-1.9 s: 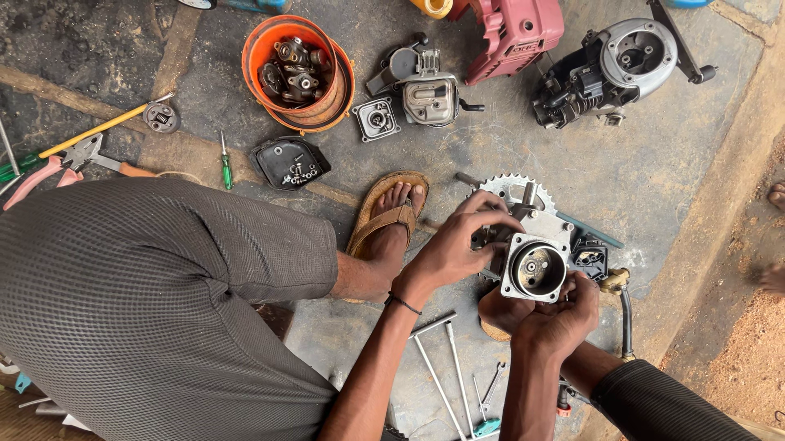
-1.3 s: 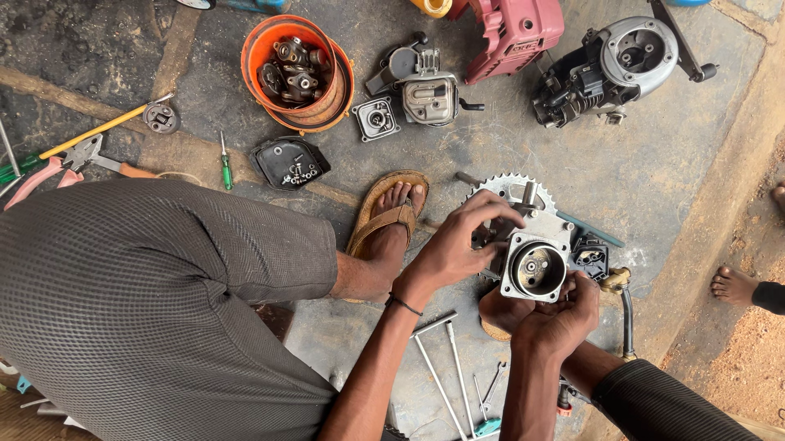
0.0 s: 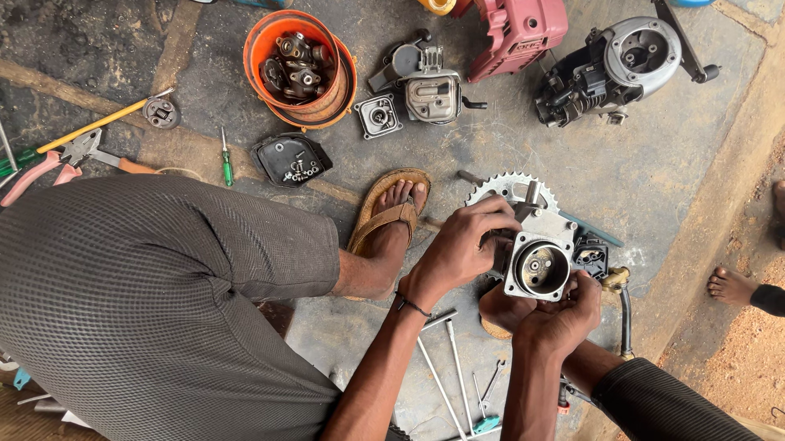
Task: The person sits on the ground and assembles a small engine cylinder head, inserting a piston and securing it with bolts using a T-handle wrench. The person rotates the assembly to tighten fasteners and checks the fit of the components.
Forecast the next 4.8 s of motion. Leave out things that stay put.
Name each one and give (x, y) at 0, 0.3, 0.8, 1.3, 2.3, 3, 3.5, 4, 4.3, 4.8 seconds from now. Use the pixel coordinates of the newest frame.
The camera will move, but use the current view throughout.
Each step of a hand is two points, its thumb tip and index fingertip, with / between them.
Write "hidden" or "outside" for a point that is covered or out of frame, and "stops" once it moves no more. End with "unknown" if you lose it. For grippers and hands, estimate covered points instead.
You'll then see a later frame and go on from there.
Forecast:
long T-handle socket wrench: (461, 380) (461, 380) (461, 380) (465, 385) (492, 397) (639, 387) (659, 354) (752, 350) (741, 296) (693, 251)
right hand: (587, 273)/(579, 278) (587, 275)/(577, 281) (470, 323)/(477, 322) (452, 335)/(454, 329) (466, 303)/(475, 291) (569, 346)/(561, 338) (535, 249)/(517, 260) (529, 256)/(513, 255) (525, 261)/(510, 259) (529, 252)/(511, 258)

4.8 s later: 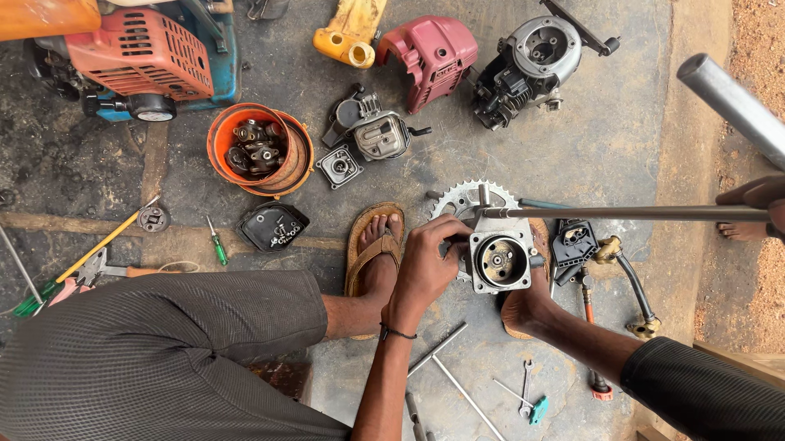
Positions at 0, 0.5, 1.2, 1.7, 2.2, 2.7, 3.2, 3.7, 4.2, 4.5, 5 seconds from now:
silver gearbox housing with sprocket: (492, 240) (488, 237) (487, 239) (498, 251) (493, 259) (488, 252) (491, 251) (489, 247) (485, 246) stops
long T-handle socket wrench: (638, 213) (594, 210) (593, 181) (608, 228) (575, 254) (606, 231) (629, 199) (692, 226) (648, 264) (648, 267) (675, 295)
left hand: (460, 247)/(470, 232) (488, 233)/(483, 211) (500, 289)/(515, 230) (483, 308)/(535, 268) (510, 280)/(513, 263) (502, 272)/(515, 256) (504, 270)/(517, 256) (497, 275)/(517, 257) (496, 266)/(513, 252) stops
right hand: (516, 251)/(501, 261) (513, 233)/(492, 244) (597, 142)/(601, 100) (528, 214)/(500, 212) (529, 267)/(498, 263) (522, 255)/(496, 252) (524, 260)/(501, 259) (521, 251)/(491, 256) (522, 246)/(503, 264) (520, 246)/(499, 264) (519, 250)/(493, 262)

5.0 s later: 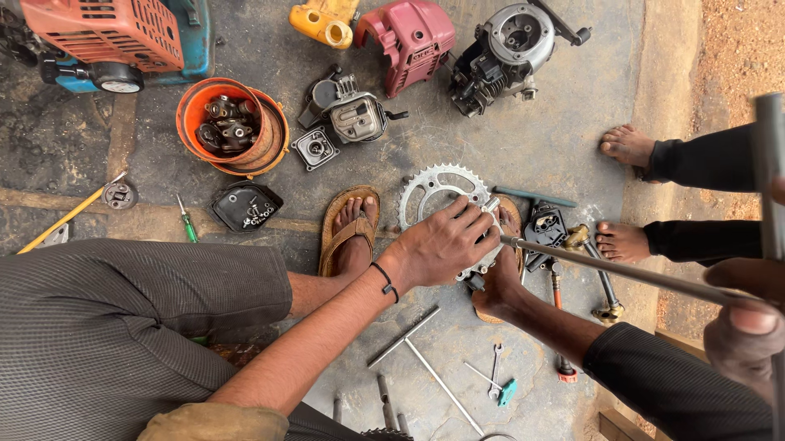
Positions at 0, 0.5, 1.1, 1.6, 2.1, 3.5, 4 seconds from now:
long T-handle socket wrench: (644, 277) (624, 222) (654, 220) (599, 244) (639, 249) (633, 266) (626, 257)
left hand: (472, 244)/(488, 228) (474, 243)/(485, 224) (474, 243)/(485, 219) (479, 244)/(483, 219) (477, 237)/(481, 218) (479, 235)/(482, 210) (479, 233)/(481, 208)
right hand: (496, 236)/(472, 249) (494, 233)/(466, 245) (491, 251)/(475, 237) (476, 278)/(468, 267) (457, 280)/(451, 271) (500, 245)/(478, 263) (494, 247)/(479, 262)

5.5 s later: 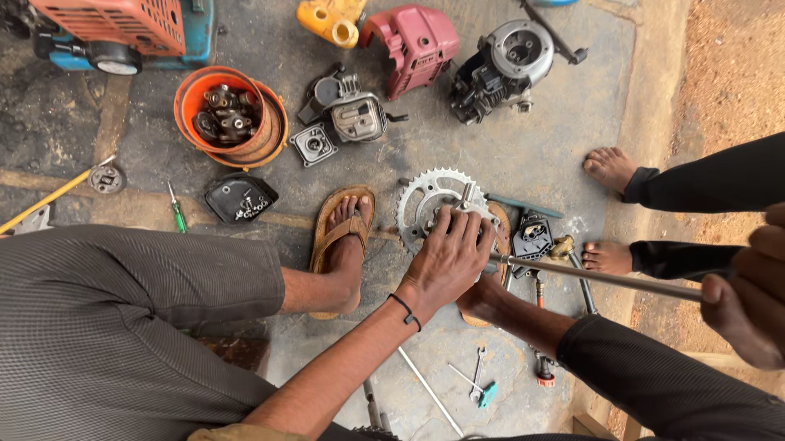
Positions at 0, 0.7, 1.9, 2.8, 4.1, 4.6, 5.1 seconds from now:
silver gearbox housing with sprocket: (450, 227) (447, 228) (449, 231) (452, 227) (482, 240) (453, 232) (452, 227)
long T-handle socket wrench: (632, 283) (619, 313) (739, 307) outside (493, 439) stops
small open-ended spanner: (477, 371) (477, 371) (477, 371) hidden (538, 389) (514, 332) (472, 233)
teal-handled hex key: (487, 394) (487, 394) (487, 394) hidden (501, 414) (494, 403) (494, 403)
left hand: (472, 243)/(475, 220) (463, 243)/(468, 219) (462, 249)/(474, 214) (456, 234)/(456, 197) (474, 221)/(459, 211) (441, 210)/(428, 225) (439, 203)/(431, 225)
right hand: (454, 277)/(459, 286) (683, 272)/(722, 327) (449, 273)/(439, 269) (540, 434)/(547, 433) (481, 269)/(470, 274) (469, 268)/(451, 260) (500, 241)/(496, 234)

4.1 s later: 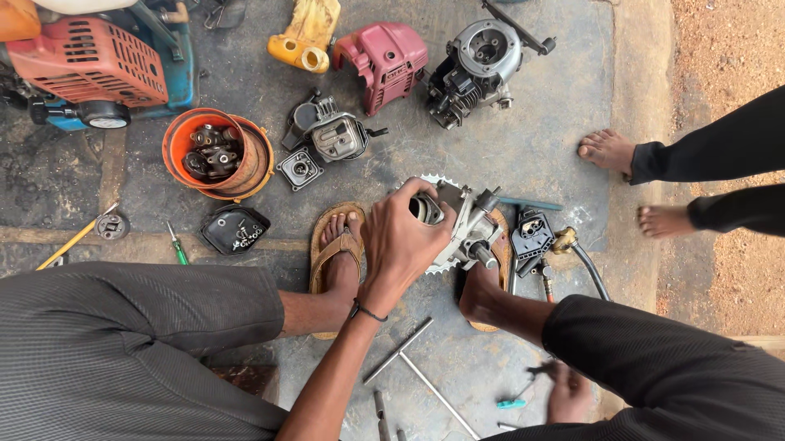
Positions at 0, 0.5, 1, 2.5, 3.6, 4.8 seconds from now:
silver gearbox housing with sprocket: (456, 225) (432, 223) (429, 218) (424, 214) stops
small open-ended spanner: (540, 371) (497, 310) (431, 216) (423, 210) stops
left hand: (446, 208)/(431, 201) (418, 203)/(408, 219) (412, 195)/(410, 218) (416, 197)/(409, 211) stops
right hand: (475, 259)/(466, 265) (461, 258)/(442, 252) (474, 225)/(471, 219) (464, 216)/(469, 212) (466, 221)/(468, 220) (460, 228)/(463, 221)

